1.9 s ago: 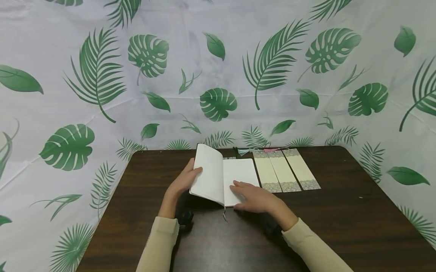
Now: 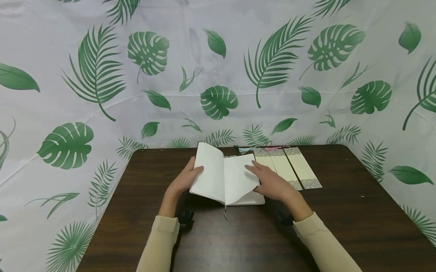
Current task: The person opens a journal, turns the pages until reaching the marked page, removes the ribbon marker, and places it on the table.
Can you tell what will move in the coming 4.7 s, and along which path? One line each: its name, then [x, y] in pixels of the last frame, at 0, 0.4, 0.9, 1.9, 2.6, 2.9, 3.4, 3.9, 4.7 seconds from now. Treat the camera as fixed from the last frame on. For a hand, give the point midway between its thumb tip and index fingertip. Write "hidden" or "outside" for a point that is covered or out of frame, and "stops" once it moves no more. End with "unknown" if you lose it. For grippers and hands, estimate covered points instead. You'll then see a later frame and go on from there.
right hand: [251, 177] [247, 168] [231, 182] [224, 194] [231, 192] [236, 193] [237, 192] [243, 188] [245, 168]

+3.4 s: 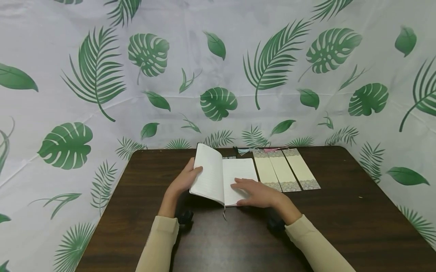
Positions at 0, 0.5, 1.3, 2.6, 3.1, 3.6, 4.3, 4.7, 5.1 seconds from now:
right hand: [236, 193] [243, 189] [244, 169] [221, 191] [226, 184] [231, 195] [240, 199] [244, 199] [247, 186]

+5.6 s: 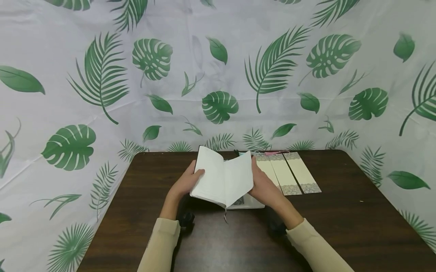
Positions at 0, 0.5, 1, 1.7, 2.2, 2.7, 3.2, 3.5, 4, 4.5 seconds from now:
black journal with white pages: [225, 182] [224, 183] [224, 181] [225, 182] [224, 182] [224, 182] [224, 182] [226, 183] [238, 183] [243, 179]
pale green bookmark with patterned ends: [238, 201] [238, 201] [238, 201] [238, 201] [222, 185] [221, 188] [223, 186] [241, 181] [279, 169] [309, 165]
left hand: [204, 163] [204, 163] [204, 160] [205, 163] [205, 163] [206, 164] [204, 162] [206, 160] [228, 160] [260, 189]
right hand: [247, 169] [235, 176] [221, 194] [235, 183] [242, 183] [239, 176] [240, 175] [251, 169] [282, 160] [310, 158]

